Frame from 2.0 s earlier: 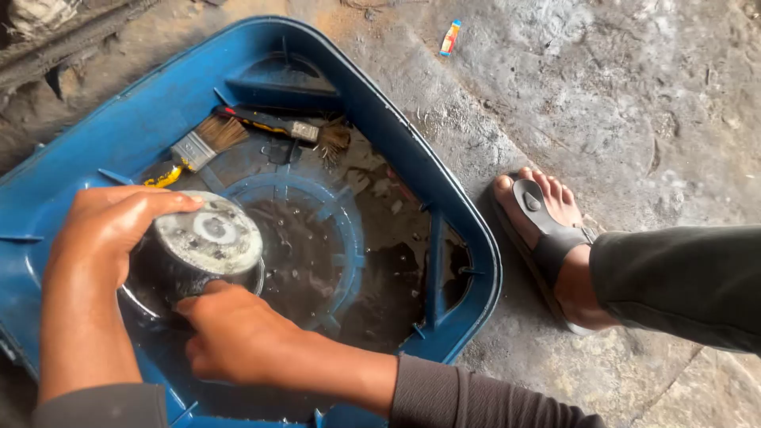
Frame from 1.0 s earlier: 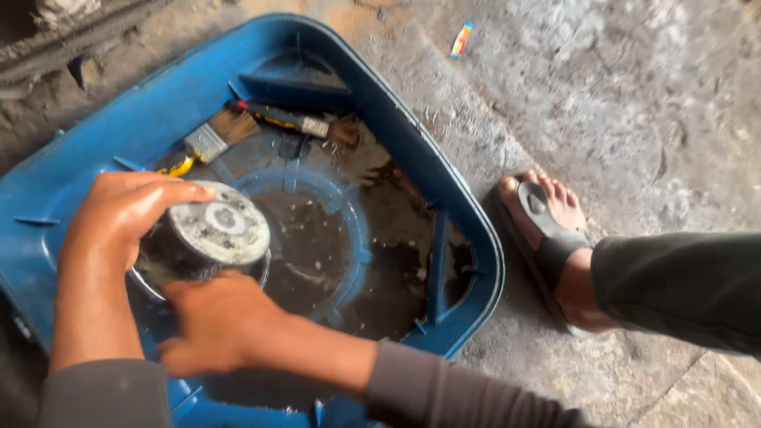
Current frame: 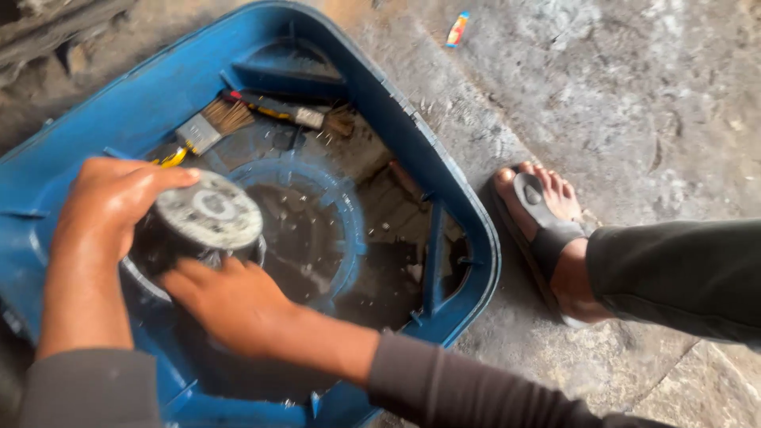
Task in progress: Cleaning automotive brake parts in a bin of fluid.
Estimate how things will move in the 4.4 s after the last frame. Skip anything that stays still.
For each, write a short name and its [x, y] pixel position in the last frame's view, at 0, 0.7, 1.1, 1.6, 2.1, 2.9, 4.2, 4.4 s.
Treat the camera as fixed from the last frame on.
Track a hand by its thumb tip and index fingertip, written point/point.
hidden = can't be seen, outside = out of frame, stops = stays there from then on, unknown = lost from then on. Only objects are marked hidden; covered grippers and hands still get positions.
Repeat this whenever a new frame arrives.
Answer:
round metal hub assembly with coil spring: [197, 228] [212, 229] [216, 226] [215, 224] [212, 230] [210, 229] [222, 225] [217, 223]
left hand: [194, 176]/[185, 180] [207, 177]/[194, 184] [210, 174]/[195, 180] [209, 170]/[195, 178] [212, 170]/[192, 182] [208, 175]/[193, 184] [217, 165]/[198, 177] [212, 165]/[194, 176]
right hand: [207, 317]/[158, 268] [218, 335]/[179, 265] [219, 325]/[166, 253] [186, 303]/[149, 271] [272, 298]/[227, 261] [225, 328]/[169, 275] [257, 323]/[218, 265] [220, 320]/[192, 271]

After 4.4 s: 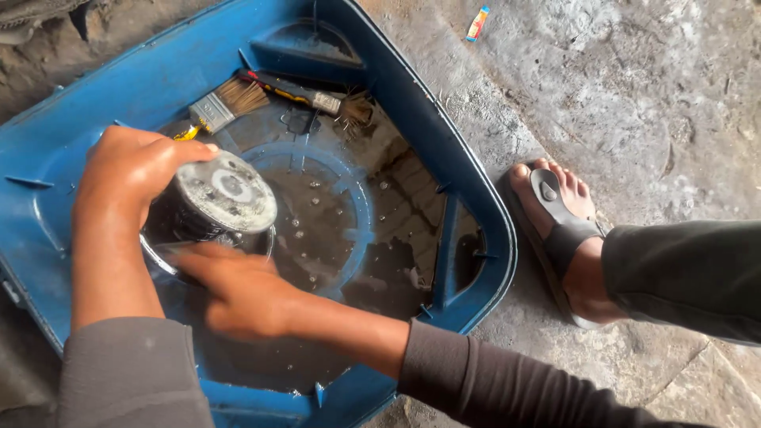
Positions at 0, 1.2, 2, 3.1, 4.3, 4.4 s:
round metal hub assembly with coil spring: [214, 209] [224, 216] [215, 203] [210, 203] [188, 213] [188, 213]
small dark scrubbing pad: hidden hidden hidden hidden [253, 294] [185, 263]
left hand: [210, 149]/[192, 160] [223, 153]/[207, 161] [209, 144]/[194, 153] [201, 142]/[183, 150] [185, 146]/[183, 156] [185, 146]/[186, 157]
right hand: [214, 309]/[187, 257] [260, 287]/[239, 246] [227, 307]/[192, 252] [250, 278]/[198, 243] [276, 306]/[251, 280] [216, 312]/[190, 259]

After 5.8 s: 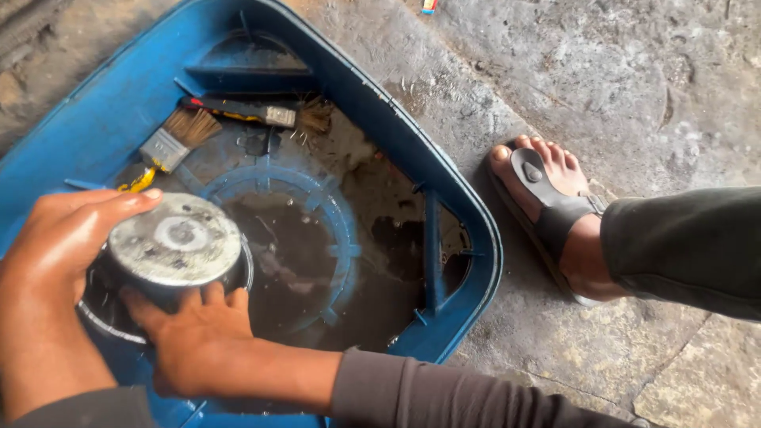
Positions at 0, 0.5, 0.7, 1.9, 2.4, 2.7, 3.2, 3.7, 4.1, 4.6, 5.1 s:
round metal hub assembly with coil spring: [169, 262] [168, 265] [168, 270] [184, 270] [184, 268] [181, 257] [173, 265] [186, 263] [188, 268] [184, 265] [180, 266]
small dark scrubbing pad: hidden hidden hidden [341, 304] [313, 355] [212, 306] hidden hidden hidden hidden hidden
left hand: [149, 202]/[147, 206] [150, 203]/[148, 209] [154, 205]/[152, 208] [148, 207]/[133, 211] [156, 208]/[125, 211] [148, 196]/[116, 211] [148, 207]/[123, 215] [152, 201]/[129, 214] [164, 204]/[138, 212] [158, 201]/[134, 220] [142, 198]/[126, 221]
right hand: [159, 384]/[115, 300] [211, 366]/[133, 324] [246, 334]/[201, 304] [371, 307]/[370, 298] [322, 358]/[315, 336] [221, 343]/[219, 297] [245, 307]/[182, 301] [231, 325]/[198, 309] [256, 354]/[188, 320] [241, 363]/[186, 321] [335, 298]/[333, 291]

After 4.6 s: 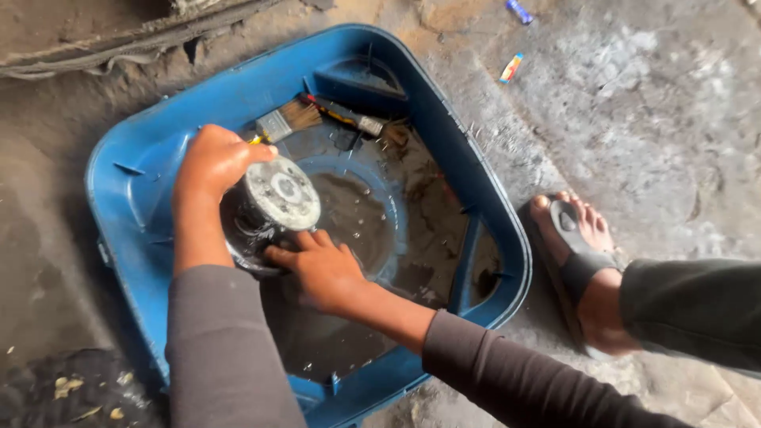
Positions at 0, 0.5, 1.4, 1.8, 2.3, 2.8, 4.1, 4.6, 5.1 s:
round metal hub assembly with coil spring: [271, 209] [269, 209] [270, 210] [270, 204] [270, 207] [272, 204] [254, 214] [265, 214] [273, 223]
left hand: [271, 155]/[248, 165] [263, 149]/[243, 164] [268, 152]/[248, 164] [266, 150]/[253, 159] [265, 153]/[247, 168] [269, 149]/[252, 161] [259, 155]/[248, 165] [277, 164]/[265, 164] [289, 176]/[251, 155]
right hand: [297, 293]/[265, 249] [380, 266]/[378, 262] [327, 252]/[326, 254] [278, 253]/[274, 234] [281, 266]/[260, 248] [248, 256]/[244, 250] [251, 251]/[255, 236] [248, 278]/[251, 245] [268, 293]/[257, 259]

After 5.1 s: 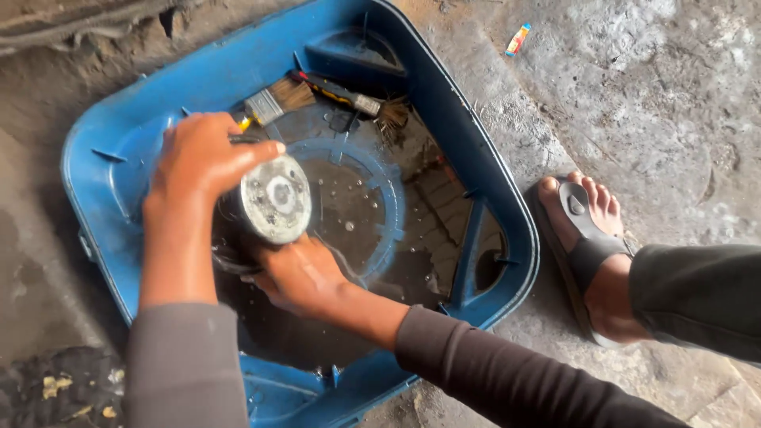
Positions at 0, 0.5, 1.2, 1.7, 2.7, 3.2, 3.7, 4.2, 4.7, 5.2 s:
round metal hub assembly with coil spring: [263, 206] [252, 196] [250, 191] [246, 174] [246, 179] [253, 178] [252, 178] [258, 183] [253, 183] [259, 178]
small dark scrubbing pad: hidden hidden [406, 253] hidden hidden [253, 217] [261, 216] [269, 216] [255, 223] hidden
left hand: [277, 155]/[235, 132] [255, 167]/[194, 177] [228, 140]/[194, 157] [222, 128]/[191, 142] [224, 130]/[193, 146] [226, 132]/[202, 150] [229, 133]/[193, 148] [230, 134]/[189, 148] [231, 133]/[194, 146] [233, 127]/[197, 143]
right hand: [260, 280]/[248, 244] [284, 273]/[275, 252] [417, 276]/[411, 259] [259, 223]/[264, 209] [247, 228]/[255, 212] [266, 229]/[258, 215] [263, 210]/[272, 186] [267, 231]/[264, 216] [255, 230]/[257, 214] [205, 253]/[212, 230]

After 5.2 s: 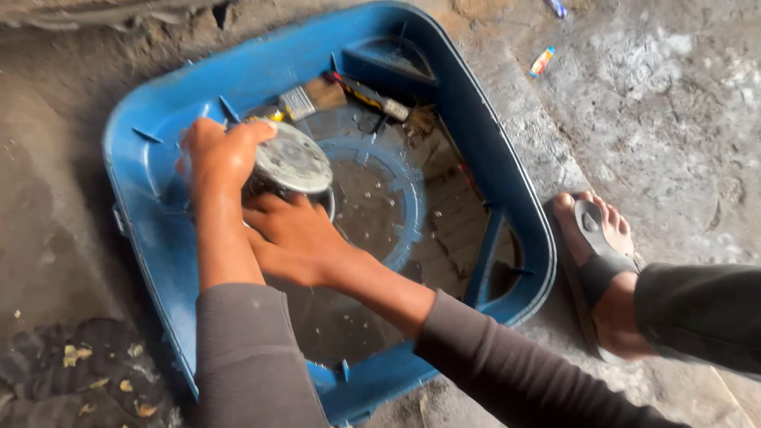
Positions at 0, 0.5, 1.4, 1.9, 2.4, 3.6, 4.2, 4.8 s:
round metal hub assembly with coil spring: [287, 175] [281, 181] [275, 183] [276, 187] [275, 180] [275, 189] [275, 189] [291, 190]
left hand: [269, 125]/[233, 139] [266, 132]/[237, 151] [263, 136]/[235, 154] [258, 134]/[234, 151] [264, 133]/[242, 154] [260, 148]/[241, 149] [249, 144]/[237, 156] [282, 153]/[241, 145]
right hand: [237, 237]/[241, 218] [297, 214]/[309, 218] [277, 227]/[280, 213] [287, 217]/[283, 212] [277, 222]/[285, 221] [233, 275]/[215, 208] [246, 275]/[236, 222] [297, 288]/[281, 232]

